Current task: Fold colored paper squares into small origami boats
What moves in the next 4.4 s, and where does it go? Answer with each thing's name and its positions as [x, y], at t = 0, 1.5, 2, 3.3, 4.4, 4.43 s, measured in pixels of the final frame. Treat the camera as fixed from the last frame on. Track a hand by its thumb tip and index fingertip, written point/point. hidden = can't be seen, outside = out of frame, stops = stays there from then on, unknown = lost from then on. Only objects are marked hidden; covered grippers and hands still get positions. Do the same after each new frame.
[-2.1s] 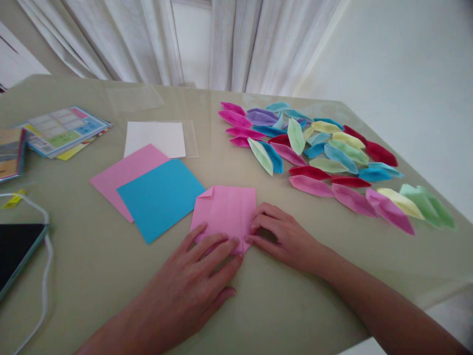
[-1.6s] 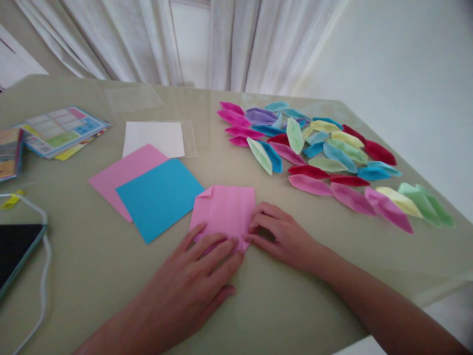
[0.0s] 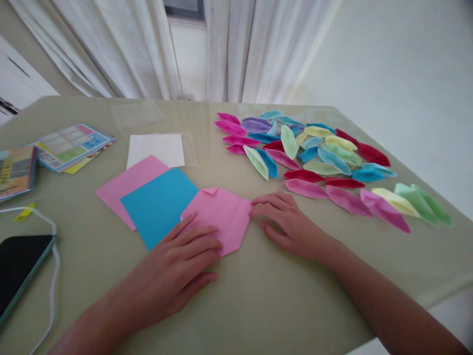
left hand: [217, 269]/[226, 257] [225, 261]/[228, 257] [229, 261]/[229, 266] [229, 282]/[236, 261] stops
right hand: [264, 224]/[250, 218] [236, 267]/[239, 254] [240, 261]/[244, 259] [248, 265]/[248, 261] [247, 275]/[242, 261] [247, 275]/[241, 260]

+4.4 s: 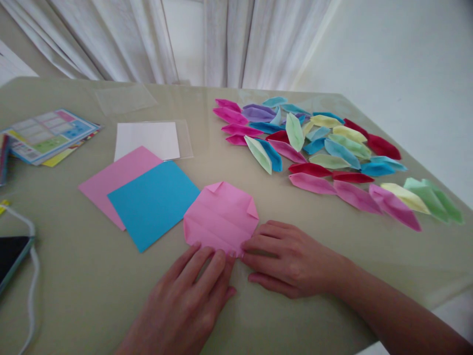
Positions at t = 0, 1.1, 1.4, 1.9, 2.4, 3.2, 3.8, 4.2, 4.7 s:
pink origami paper with folded corners: [221, 219] [224, 221] [227, 217] [226, 239] [227, 244] [237, 251] [238, 257] [236, 248] [242, 234]
left hand: [229, 286]/[234, 265] [187, 240]/[200, 221] [195, 237]/[205, 223] [206, 235]/[201, 239] [208, 237]/[203, 236] [220, 256]/[221, 259] [229, 268]/[226, 280] [227, 260]/[225, 268] [217, 267]/[215, 222]
right hand: [249, 278]/[241, 262] [246, 261]/[246, 252] [250, 245]/[249, 244] [249, 225]/[254, 233] [244, 229]/[258, 229] [256, 234]/[259, 243] [260, 231]/[263, 248] [256, 226]/[257, 239] [261, 210]/[257, 217]

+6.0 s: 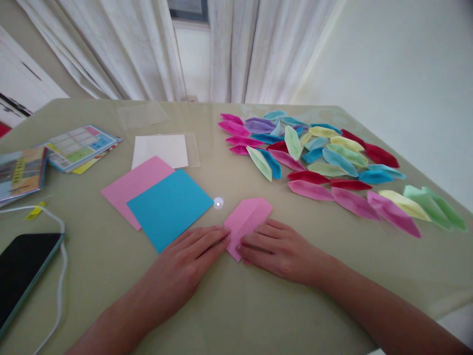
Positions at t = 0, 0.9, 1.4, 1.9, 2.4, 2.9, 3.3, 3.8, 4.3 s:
left hand: [203, 251]/[231, 241] [207, 259]/[234, 261] [212, 260]/[235, 255] [213, 265]/[234, 258] [221, 273]/[233, 260] [220, 273]/[233, 259] [221, 271]/[237, 259] [221, 268]/[237, 260] [216, 268]/[240, 259]
right hand: [245, 256]/[244, 253] [247, 259]/[242, 260] [245, 248]/[244, 249] [244, 247]/[245, 248] [244, 249]/[244, 250] [244, 248]/[247, 251] [245, 247]/[244, 245] [254, 257]/[251, 257] [253, 264]/[254, 265]

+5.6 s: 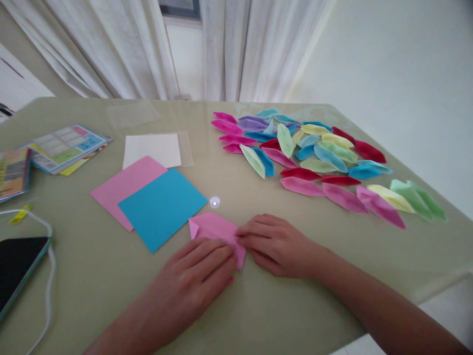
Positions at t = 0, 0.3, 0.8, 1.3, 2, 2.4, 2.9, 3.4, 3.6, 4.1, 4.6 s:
left hand: [225, 270]/[236, 259] [227, 266]/[236, 259] [225, 261]/[232, 263] [224, 254]/[231, 257] [218, 256]/[229, 256] [215, 263]/[225, 262] [211, 265]/[226, 264] [219, 257]/[227, 252] [221, 254]/[225, 256] [219, 249]/[217, 255] [221, 249]/[215, 258]
right hand: [248, 248]/[238, 247] [243, 256]/[236, 249] [240, 262]/[243, 258] [243, 258]/[239, 257] [244, 261]/[240, 257] [244, 265]/[237, 257] stops

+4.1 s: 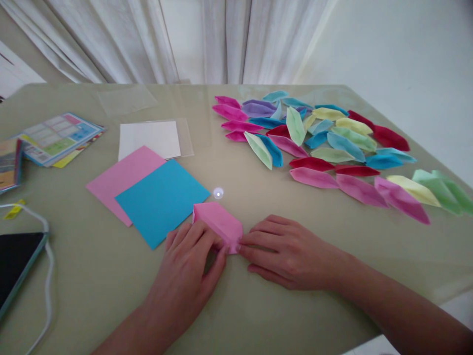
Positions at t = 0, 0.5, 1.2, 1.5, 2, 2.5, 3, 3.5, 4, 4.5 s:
blue paper square: [162, 200] [162, 200] [162, 200] [162, 200] [162, 200] [162, 200] [161, 196] [156, 203] [154, 206] [154, 206]
left hand: [222, 245]/[221, 251] [225, 245]/[219, 253] [223, 246]/[219, 255] [223, 245]/[219, 255] [219, 246]/[223, 246] [209, 240]/[213, 241] [198, 230]/[208, 215] [201, 241]/[208, 235] stops
right hand: [249, 263]/[242, 254] [249, 265]/[242, 255] [248, 268]/[238, 256] [248, 269]/[241, 257] [247, 272]/[238, 259] [246, 272]/[247, 261] [246, 262]/[240, 246] [249, 243]/[248, 230] [250, 238]/[245, 234] [248, 244]/[245, 240]

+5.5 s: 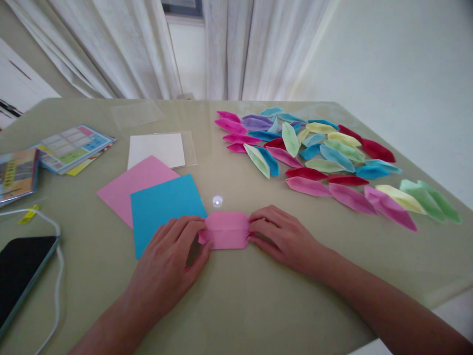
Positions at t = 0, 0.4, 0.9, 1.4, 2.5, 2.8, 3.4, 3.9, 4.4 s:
pink origami paper with folded corners: [227, 231] [229, 227] [233, 230] [230, 228] [231, 229] [226, 218] [236, 235] [232, 233] [240, 245]
left hand: [207, 241]/[209, 230] [205, 239]/[215, 233] [207, 247]/[213, 242] [206, 241]/[214, 229] [203, 234]/[210, 235] [207, 241]/[209, 213] [215, 261]/[224, 248] [205, 251]/[217, 252] [217, 256]/[224, 256]
right hand: [249, 236]/[249, 232] [255, 228]/[254, 227] [255, 229]/[251, 211] [256, 229]/[250, 212] [261, 229]/[253, 223] [262, 223]/[259, 224] [257, 234]/[251, 231] [258, 230]/[251, 232] [257, 270]/[246, 267]

